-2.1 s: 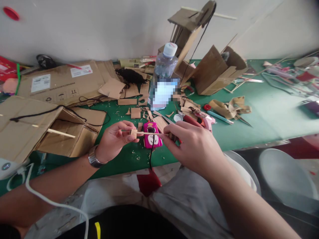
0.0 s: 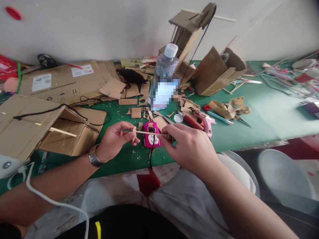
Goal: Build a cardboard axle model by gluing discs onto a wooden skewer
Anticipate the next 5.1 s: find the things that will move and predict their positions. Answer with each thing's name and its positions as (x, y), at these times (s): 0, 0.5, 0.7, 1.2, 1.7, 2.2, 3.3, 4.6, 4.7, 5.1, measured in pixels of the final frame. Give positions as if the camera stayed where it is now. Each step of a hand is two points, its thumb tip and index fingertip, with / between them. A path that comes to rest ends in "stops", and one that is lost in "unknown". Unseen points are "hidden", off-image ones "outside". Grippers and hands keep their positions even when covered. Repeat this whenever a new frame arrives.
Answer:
wooden skewer with cardboard discs: (162, 135) (161, 130) (163, 128) (163, 127) (162, 126) (163, 126) (163, 128) (166, 117) (167, 118) (171, 123)
small cardboard square: (135, 131) (129, 125) (130, 124) (130, 125) (130, 124) (130, 125) (130, 125) (134, 127) (131, 127) (131, 127)
left hand: (136, 134)/(132, 131) (131, 125)/(130, 125) (133, 126)/(130, 123) (131, 125)/(130, 125) (132, 125)/(129, 125) (132, 126)/(129, 126) (132, 126)/(129, 126) (137, 129)/(136, 125) (137, 130)/(134, 122) (137, 135)/(133, 122)
right hand: (160, 134)/(164, 136) (170, 134)/(156, 122) (176, 128)/(162, 118) (172, 128)/(172, 125) (171, 126)/(171, 125) (170, 126)/(169, 125) (167, 127)/(169, 128) (172, 121)/(173, 119) (172, 121)/(173, 119) (177, 124)/(175, 121)

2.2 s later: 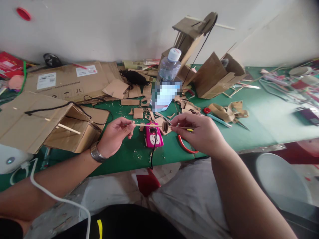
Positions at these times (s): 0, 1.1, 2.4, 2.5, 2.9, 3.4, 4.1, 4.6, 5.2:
wooden skewer with cardboard discs: (165, 127) (165, 129) (168, 118) (168, 119) (172, 124) (173, 126) (175, 125) stops
small cardboard square: (133, 124) (133, 124) (136, 127) (133, 127) (133, 127) (138, 132) (134, 134) stops
red and yellow handled scissors: (183, 136) (183, 136) (183, 136) (183, 136) (183, 136) (183, 136) (184, 135) (184, 132) (200, 126)
left hand: (136, 125)/(132, 125) (136, 126)/(132, 126) (139, 129)/(138, 124) (139, 129)/(136, 122) (139, 135)/(135, 122) (137, 137)/(139, 128) (132, 133)/(139, 119) (135, 128)/(138, 117) (140, 122)/(139, 108)
right hand: (172, 126)/(171, 126) (169, 127)/(171, 128) (173, 122)/(174, 120) (173, 122)/(174, 120) (178, 125)/(176, 122) (178, 126)/(176, 124) (187, 138)/(181, 124) (186, 134)/(181, 123) (200, 126)/(192, 117)

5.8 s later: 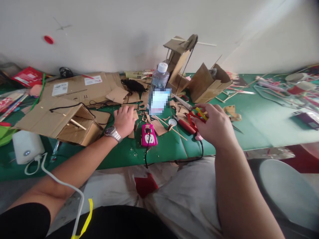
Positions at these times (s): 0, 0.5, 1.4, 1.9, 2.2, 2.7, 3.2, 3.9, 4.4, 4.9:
small cardboard square: (132, 134) (132, 134) (132, 134) (132, 132) (132, 121) (127, 119) (124, 124) (126, 124) (126, 124) (124, 126)
red and yellow handled scissors: (194, 112) (170, 112) (142, 124) (147, 121) (145, 124) (136, 131) (132, 135) stops
larger cardboard rectangle: (135, 116) (127, 117) (122, 120) hidden hidden hidden hidden hidden hidden hidden
left hand: (135, 118)/(134, 107) (130, 111)/(127, 117) (125, 126)/(127, 125) (133, 131)/(131, 134) (131, 121)/(129, 124) (129, 121)/(126, 125) (127, 122)/(127, 128) (128, 122)/(129, 132) (129, 122)/(129, 132) (127, 123)/(126, 134)
right hand: (194, 118)/(194, 106) (176, 117)/(176, 110) (148, 128)/(149, 133) (153, 124)/(151, 129) (148, 126)/(148, 133) (133, 138)/(136, 140) (128, 144)/(134, 144) (132, 140)/(135, 147) (132, 141)/(136, 148) (129, 142)/(135, 148)

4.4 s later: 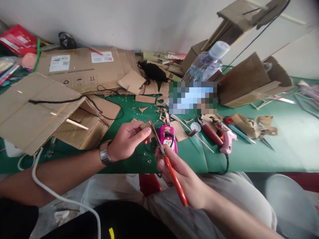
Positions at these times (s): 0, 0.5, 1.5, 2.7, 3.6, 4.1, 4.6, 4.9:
small cardboard square: (147, 129) (142, 129) (147, 129) (154, 119) stops
red and yellow handled scissors: (164, 155) (162, 157) (169, 151) (197, 148) (190, 147) (183, 149) (181, 151) (172, 157)
larger cardboard rectangle: hidden hidden hidden (143, 126) (152, 133) (163, 149) (147, 133) (146, 134)
left hand: (153, 128)/(148, 139) (147, 127)/(145, 140) (149, 127)/(147, 138) (146, 133)/(151, 119) (152, 140)/(160, 122) (163, 158)/(159, 144) (145, 129)/(144, 136) (144, 130)/(142, 136)
right hand: (158, 160)/(156, 162) (153, 159)/(155, 163) (162, 158)/(161, 150) (187, 149)/(179, 144) (179, 146)/(176, 144) (161, 154)/(174, 147) (175, 156)/(162, 152) (167, 170)/(162, 167)

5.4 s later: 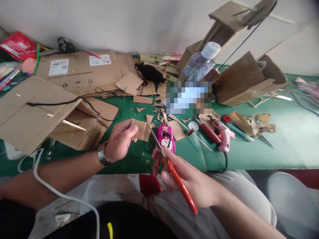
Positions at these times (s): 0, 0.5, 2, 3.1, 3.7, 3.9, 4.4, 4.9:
larger cardboard rectangle: (141, 129) (143, 130) (144, 125) (145, 125) (146, 124) (146, 123) (147, 123) (126, 116)
left hand: (139, 125)/(136, 136) (140, 124)/(136, 136) (143, 123)/(141, 135) (148, 128)/(144, 138) (145, 121)/(135, 137) (145, 121)/(136, 137) (148, 125)/(142, 135) (133, 118)/(133, 116)
right hand: (154, 175)/(162, 170) (154, 170)/(159, 169) (158, 158)/(158, 166) (159, 157)/(159, 167) (157, 156)/(157, 164) (157, 156)/(156, 164) (157, 156)/(155, 163) (161, 160)/(159, 165)

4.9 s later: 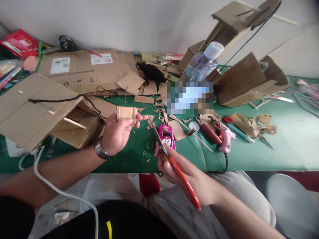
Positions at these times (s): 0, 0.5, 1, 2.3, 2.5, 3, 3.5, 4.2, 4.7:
larger cardboard rectangle: (127, 115) (140, 121) (142, 126) (142, 126) (142, 126) (142, 126) (145, 130) (147, 134) (149, 137)
left hand: (135, 117)/(135, 116) (139, 126)/(137, 122) (146, 120)/(138, 130) (148, 122)/(137, 137) (148, 122)/(135, 137) (148, 122)/(136, 137) (151, 128)/(139, 143) (154, 132)/(140, 147) (155, 135)/(142, 150)
right hand: (163, 160)/(160, 165) (160, 167)/(161, 163) (155, 161)/(164, 166) (158, 165)/(159, 168) (157, 167)/(157, 167) (156, 166)/(157, 168) (154, 164)/(159, 170) stops

